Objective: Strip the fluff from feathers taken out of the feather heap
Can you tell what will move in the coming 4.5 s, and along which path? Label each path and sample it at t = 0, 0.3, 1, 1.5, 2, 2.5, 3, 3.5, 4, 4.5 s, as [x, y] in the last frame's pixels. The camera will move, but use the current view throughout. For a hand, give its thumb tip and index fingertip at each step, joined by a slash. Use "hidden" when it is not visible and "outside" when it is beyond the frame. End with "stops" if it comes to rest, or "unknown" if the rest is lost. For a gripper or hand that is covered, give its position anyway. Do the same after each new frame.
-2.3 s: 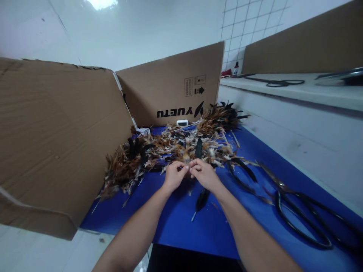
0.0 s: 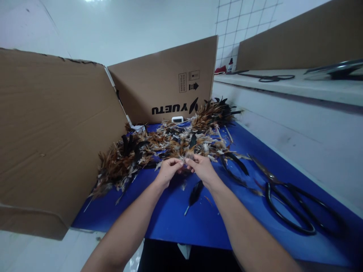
brown feather with pale fluff: [186, 159] [186, 156] [189, 152] [186, 156] [187, 153] [181, 159] [186, 161] [186, 164] [174, 152] [186, 155]
left hand: [184, 163]/[184, 166] [182, 161]/[181, 162] [185, 165]/[184, 166] [181, 161]/[182, 161] [186, 163]/[186, 167] [177, 157]/[176, 157] [184, 162]/[182, 163] [183, 161]/[181, 163] [172, 154]/[171, 153] [181, 160]/[183, 160]
right hand: [186, 160]/[186, 162] [191, 154]/[191, 156] [183, 158]/[187, 162] [185, 156]/[190, 162] [183, 157]/[188, 163] [190, 154]/[187, 157] [188, 154]/[186, 157] [204, 147]/[202, 147] [194, 150]/[192, 150] [189, 153]/[188, 153]

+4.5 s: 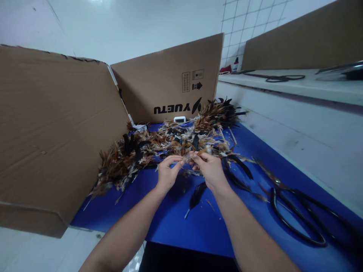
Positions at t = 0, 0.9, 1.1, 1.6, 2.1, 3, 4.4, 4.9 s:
brown feather with pale fluff: [188, 156] [181, 153] [175, 147] [173, 147] [165, 144] [184, 157] [177, 152] [179, 154]
left hand: [183, 161]/[185, 161] [176, 157]/[177, 158] [171, 154]/[170, 153] [170, 154]/[168, 154] [165, 151]/[163, 152] [179, 160]/[177, 163] [175, 157]/[174, 160] [175, 157]/[174, 159]
right hand: [190, 154]/[190, 154] [186, 160]/[186, 155] [184, 165]/[181, 158] [180, 165]/[177, 164] [185, 163]/[181, 164] [205, 147]/[203, 148] unknown

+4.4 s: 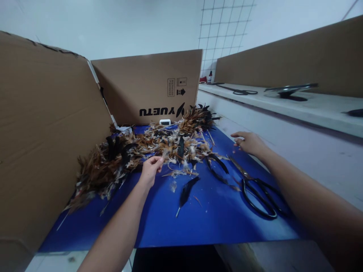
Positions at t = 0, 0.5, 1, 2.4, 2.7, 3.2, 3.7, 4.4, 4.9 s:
fluffy tan feather: hidden hidden hidden [173, 156] [172, 156] [176, 153] [187, 143] [202, 141] [203, 150]

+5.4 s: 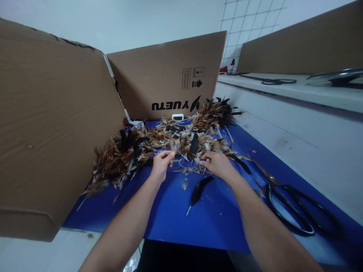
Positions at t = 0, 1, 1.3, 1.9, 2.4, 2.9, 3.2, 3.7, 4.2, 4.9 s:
brown feather with pale fluff: [177, 146] [180, 150] [182, 151] [186, 157] [186, 158] [186, 158] [186, 157] [182, 153] [173, 147] [179, 150]
left hand: [175, 153]/[174, 155] [178, 155]/[176, 158] [180, 156]/[179, 159] [184, 162]/[185, 163] [183, 161]/[185, 163] [184, 162]/[186, 163] [184, 162]/[186, 164] [179, 158]/[180, 160] [173, 152]/[173, 154] [178, 154]/[178, 158]
right hand: [202, 162]/[201, 162] [199, 151]/[200, 150] [194, 156]/[192, 158] [192, 160]/[189, 162] [191, 160]/[189, 162] [190, 161]/[187, 163] [189, 161]/[187, 164] [196, 156]/[193, 154] [197, 170]/[196, 174] [193, 155]/[194, 155]

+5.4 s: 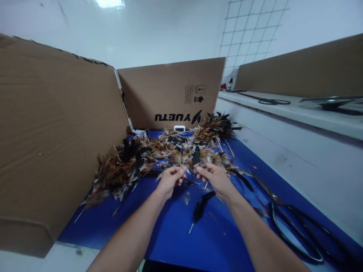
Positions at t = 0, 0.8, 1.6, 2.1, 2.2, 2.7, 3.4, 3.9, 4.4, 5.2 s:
brown feather with pale fluff: [188, 165] [189, 169] [190, 168] [189, 167] [188, 167] [180, 161] [174, 158] [174, 158] [179, 158] [194, 171]
left hand: [186, 170]/[185, 175] [189, 175]/[187, 179] [189, 176]/[187, 179] [189, 175]/[185, 178] [188, 174]/[185, 178] [178, 165]/[176, 168] [173, 163]/[172, 166] [174, 163]/[172, 167] [177, 164]/[175, 169] [189, 175]/[187, 179]
right hand: [196, 168]/[195, 168] [192, 173]/[193, 174] [190, 174]/[191, 175] [191, 173]/[191, 169] [193, 171]/[192, 167] [198, 169]/[196, 166] [208, 172]/[205, 169] [198, 181]/[198, 185] [196, 171]/[197, 170] [196, 167]/[199, 170]

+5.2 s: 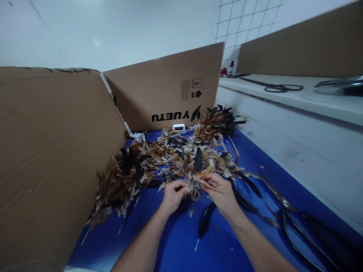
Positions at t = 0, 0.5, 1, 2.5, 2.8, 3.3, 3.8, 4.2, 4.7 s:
brown feather with pale fluff: [196, 184] [198, 186] [199, 185] [194, 184] [167, 164] [146, 163] [145, 162] [146, 162] [151, 161]
long black feather: hidden hidden hidden hidden hidden [175, 177] [173, 175] [173, 168] [181, 153]
left hand: [191, 188]/[189, 192] [194, 193]/[192, 196] [195, 194]/[192, 197] [189, 188]/[188, 192] [171, 174]/[170, 178] [157, 169]/[158, 170] [156, 168]/[157, 170] [157, 168]/[157, 171] [160, 169]/[159, 172]
right hand: [197, 181]/[201, 182] [197, 183]/[198, 179] [196, 190]/[197, 183] [203, 178]/[201, 173] [203, 178]/[200, 176] [189, 185]/[185, 184] [182, 181]/[181, 183] [194, 184]/[196, 182] [200, 180]/[199, 178]

